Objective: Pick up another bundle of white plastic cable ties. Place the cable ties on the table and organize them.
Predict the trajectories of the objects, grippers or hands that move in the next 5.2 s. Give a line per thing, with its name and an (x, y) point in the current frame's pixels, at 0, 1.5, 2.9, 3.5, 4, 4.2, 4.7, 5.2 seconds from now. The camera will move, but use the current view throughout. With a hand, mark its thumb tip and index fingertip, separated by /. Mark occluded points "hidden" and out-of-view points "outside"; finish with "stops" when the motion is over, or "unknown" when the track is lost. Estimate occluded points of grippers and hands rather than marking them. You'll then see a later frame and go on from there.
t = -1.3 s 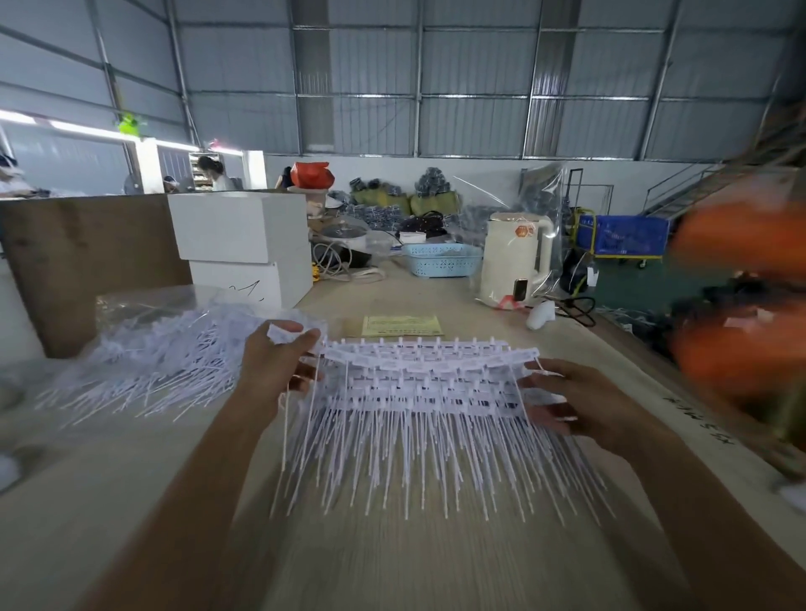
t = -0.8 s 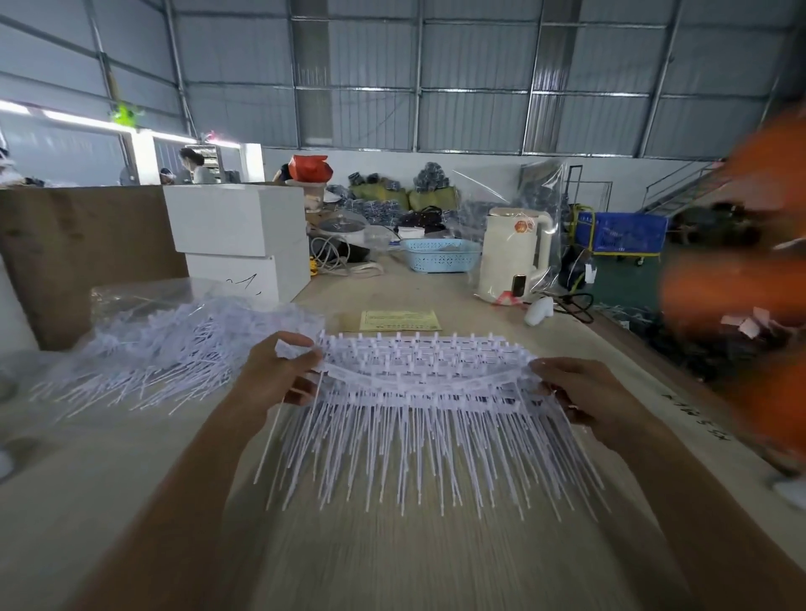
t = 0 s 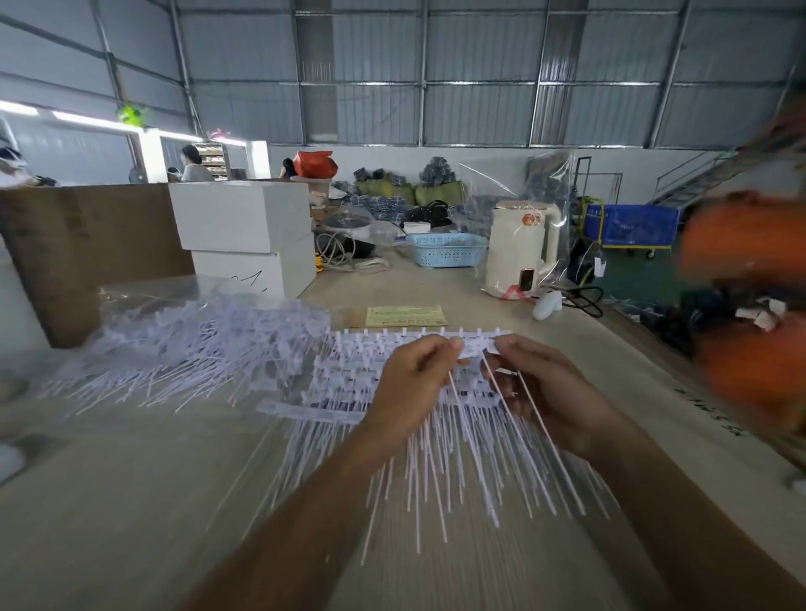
strip of white cable ties: (390, 406) (370, 431) (363, 431) (362, 432) (357, 434) (353, 439) (359, 446) (356, 445)
left hand: (456, 337)/(461, 367) (472, 381)/(457, 423) (466, 392)/(470, 406) (454, 392)/(470, 390) (463, 393)/(463, 396) (453, 389)/(451, 422) (447, 393)/(452, 432) (445, 386)/(436, 428)
right hand: (495, 348)/(486, 355) (488, 396)/(487, 415) (501, 389)/(503, 376) (499, 395)/(482, 409) (479, 395)/(492, 423) (476, 406)/(487, 428) (474, 415)/(478, 414) (486, 410)/(485, 426)

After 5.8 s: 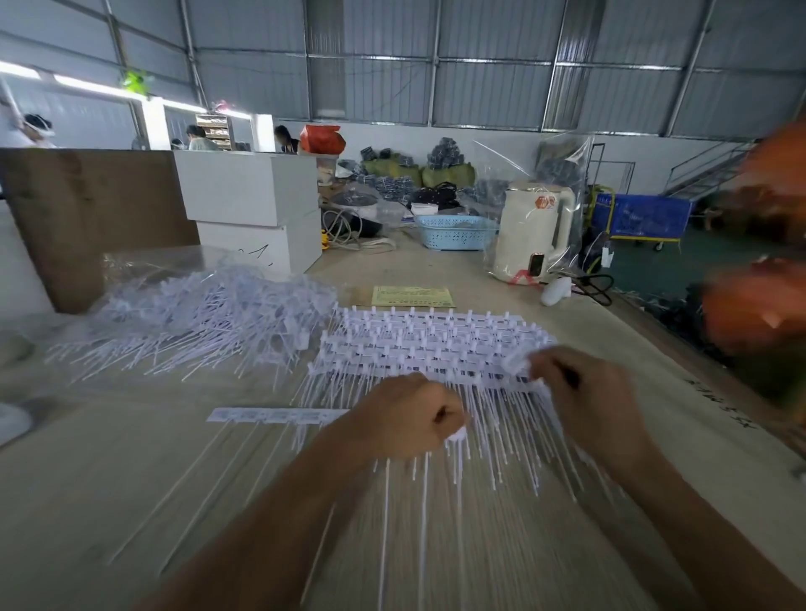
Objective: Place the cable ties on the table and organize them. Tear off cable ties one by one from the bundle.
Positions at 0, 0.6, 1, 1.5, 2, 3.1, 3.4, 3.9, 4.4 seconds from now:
strip of white cable ties: (343, 421) (364, 420) (380, 376) (368, 399) (366, 407) (383, 398) (377, 394) (367, 389) (355, 379)
bunch of loose white cable ties: (529, 372) (523, 418) (502, 401) (537, 408) (519, 384) (506, 377) (510, 376) (502, 389) (499, 408)
left hand: (464, 412)/(443, 434) (446, 396)/(473, 391) (425, 350)/(461, 331) (475, 381)/(477, 374) (453, 388)/(468, 376) (456, 389)/(467, 389) (463, 385)/(459, 371) (447, 378)/(436, 361) (438, 366)/(426, 365)
right hand: (537, 359)/(523, 368) (498, 388)/(484, 396) (499, 385)/(483, 396) (509, 374)/(503, 347) (510, 359)/(502, 389) (487, 384)/(479, 393) (488, 375)/(515, 417) (488, 365)/(482, 410) (477, 381)/(484, 422)

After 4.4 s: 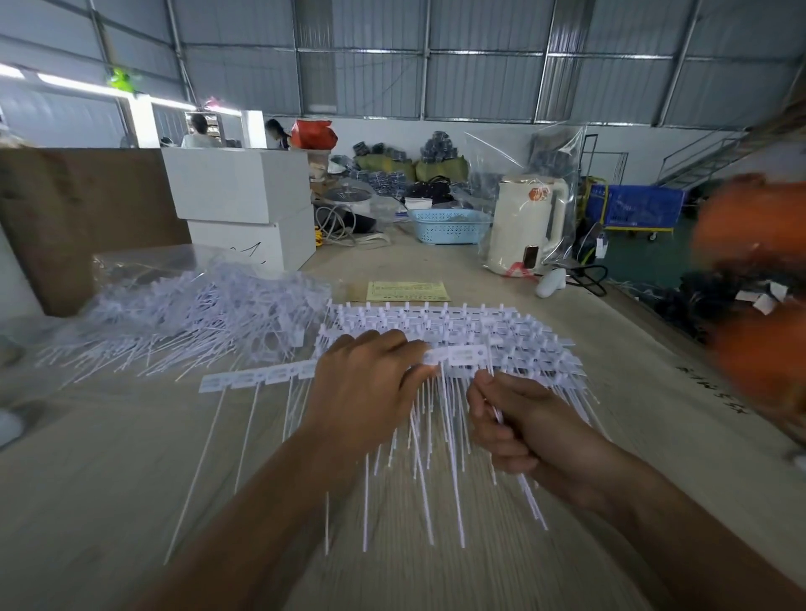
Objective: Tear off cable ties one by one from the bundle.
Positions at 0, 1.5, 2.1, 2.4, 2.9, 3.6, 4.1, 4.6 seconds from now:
strip of white cable ties: (350, 375) (381, 410) (378, 411) (379, 410) (367, 411) (376, 401) (384, 403) (381, 406)
bunch of loose white cable ties: (495, 401) (504, 392) (504, 378) (502, 376) (503, 373) (505, 368) (494, 370) (491, 373)
left hand: (433, 360)/(421, 360) (455, 397)/(462, 359) (446, 374)/(449, 393) (441, 367)/(450, 357) (411, 402)/(451, 388) (445, 379)/(452, 352) (456, 389)/(465, 367) (441, 379)/(444, 359)
right hand: (473, 374)/(480, 414) (481, 361)/(509, 401) (473, 382)/(497, 407) (474, 375)/(493, 414) (487, 366)/(506, 408) (490, 356)/(461, 380) (466, 370)/(488, 415) (468, 372)/(476, 406)

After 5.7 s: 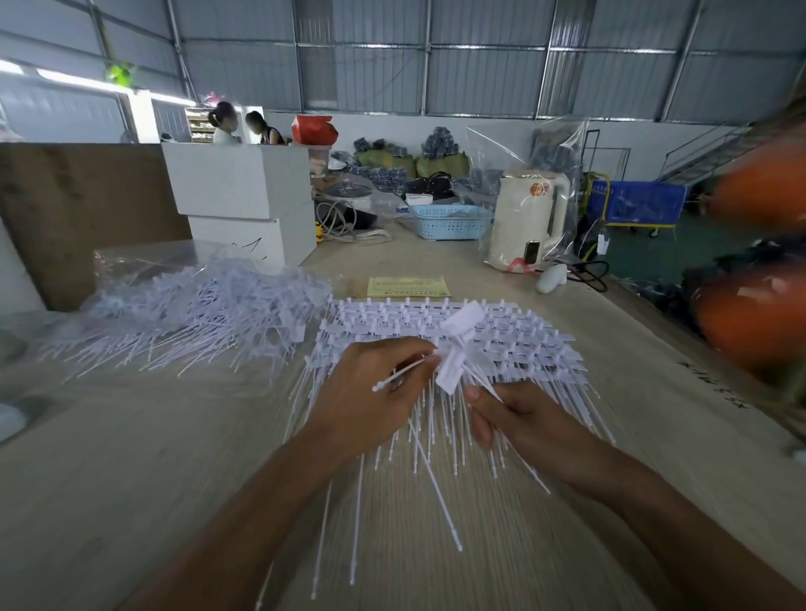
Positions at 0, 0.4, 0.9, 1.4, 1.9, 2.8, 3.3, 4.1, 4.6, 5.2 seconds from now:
strip of white cable ties: (375, 406) (382, 403) (388, 410) (394, 405) (392, 408) (382, 410) (402, 401) (420, 400) (415, 405) (402, 399)
bunch of loose white cable ties: (481, 380) (508, 363) (501, 375) (504, 373) (505, 372) (487, 380) (494, 375) (501, 374) (496, 375) (484, 387)
left hand: (436, 350)/(438, 357) (439, 374)/(442, 357) (458, 399)/(470, 362) (446, 381)/(437, 364) (444, 386)/(441, 388) (430, 363)/(432, 362) (450, 394)/(439, 351) (437, 381)/(441, 360) (436, 391)/(448, 386) (425, 363)/(429, 363)
right hand: (469, 385)/(486, 443) (491, 362)/(492, 405) (454, 388)/(472, 420) (459, 380)/(486, 420) (464, 386)/(470, 418) (461, 399)/(491, 431) (472, 371)/(459, 407) (467, 373)/(466, 401) (462, 395)/(472, 414) (450, 393)/(471, 420)

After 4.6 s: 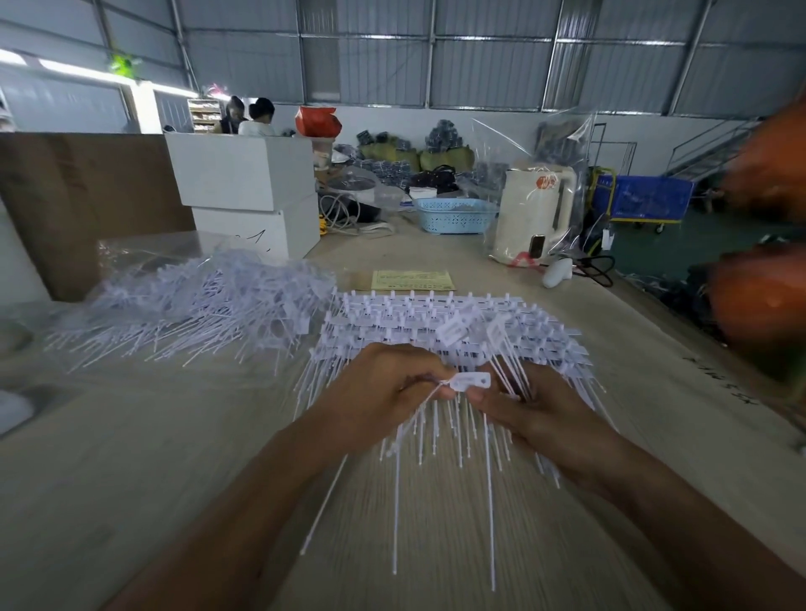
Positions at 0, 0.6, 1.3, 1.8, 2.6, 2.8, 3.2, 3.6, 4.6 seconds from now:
strip of white cable ties: (422, 397) (408, 391) (421, 389) (432, 403) (446, 384) (446, 384) (440, 381) (440, 381) (411, 365)
bunch of loose white cable ties: (504, 368) (492, 379) (491, 371) (491, 378) (503, 366) (505, 365) (502, 368) (503, 365) (487, 372)
left hand: (443, 383)/(455, 379) (431, 355)/(436, 355) (454, 391)/(437, 370) (464, 407)/(463, 385) (443, 371)/(449, 350) (447, 367)/(452, 356) (445, 372)/(454, 373) (452, 374)/(460, 364) (428, 349)/(430, 351)
right hand: (469, 388)/(479, 406) (457, 385)/(478, 412) (473, 367)/(466, 406) (455, 388)/(484, 416) (473, 368)/(471, 392) (475, 376)/(486, 394) (473, 377)/(493, 405) (471, 372)/(489, 405) (473, 369)/(469, 404)

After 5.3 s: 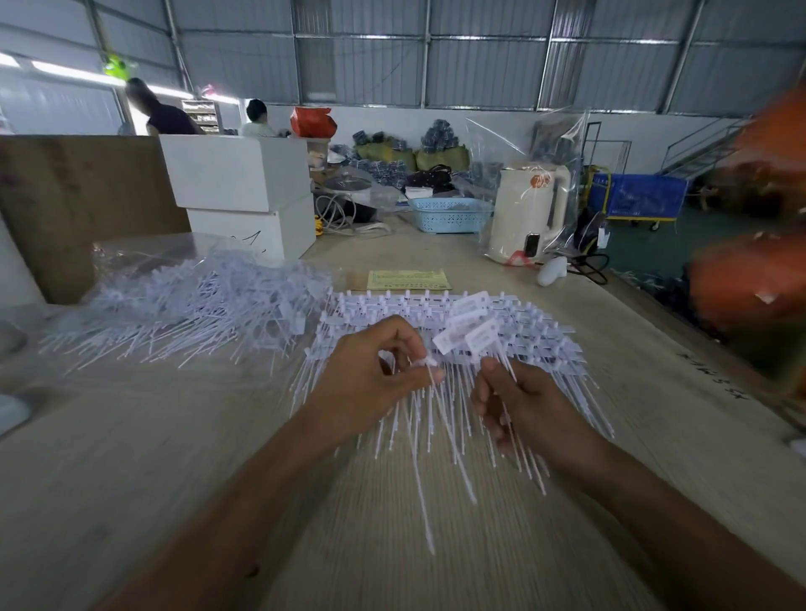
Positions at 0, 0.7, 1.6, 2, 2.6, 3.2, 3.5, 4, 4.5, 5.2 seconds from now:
strip of white cable ties: (418, 378) (431, 390) (445, 381) (439, 378) (400, 339) (391, 317) (387, 325) (335, 315) (437, 355) hidden
bunch of loose white cable ties: (491, 368) (494, 367) (504, 365) (502, 365) (476, 383) (472, 374) (470, 376) (477, 378) (484, 378) (477, 380)
left hand: (444, 368)/(423, 356) (453, 381)/(468, 370) (443, 373)/(441, 379) (441, 377)/(442, 380) (411, 341)/(419, 346) (396, 329)/(401, 329) (391, 334)/(395, 329) (339, 304)/(347, 301) (455, 356)/(447, 358) (418, 346)/(431, 344)
right hand: (483, 357)/(484, 404) (460, 376)/(489, 395) (472, 374)/(474, 392) (466, 377)/(473, 397) (462, 375)/(471, 431) (462, 375)/(469, 421) (459, 378)/(460, 424) (464, 374)/(457, 417) (463, 355)/(453, 405) (450, 380)/(460, 417)

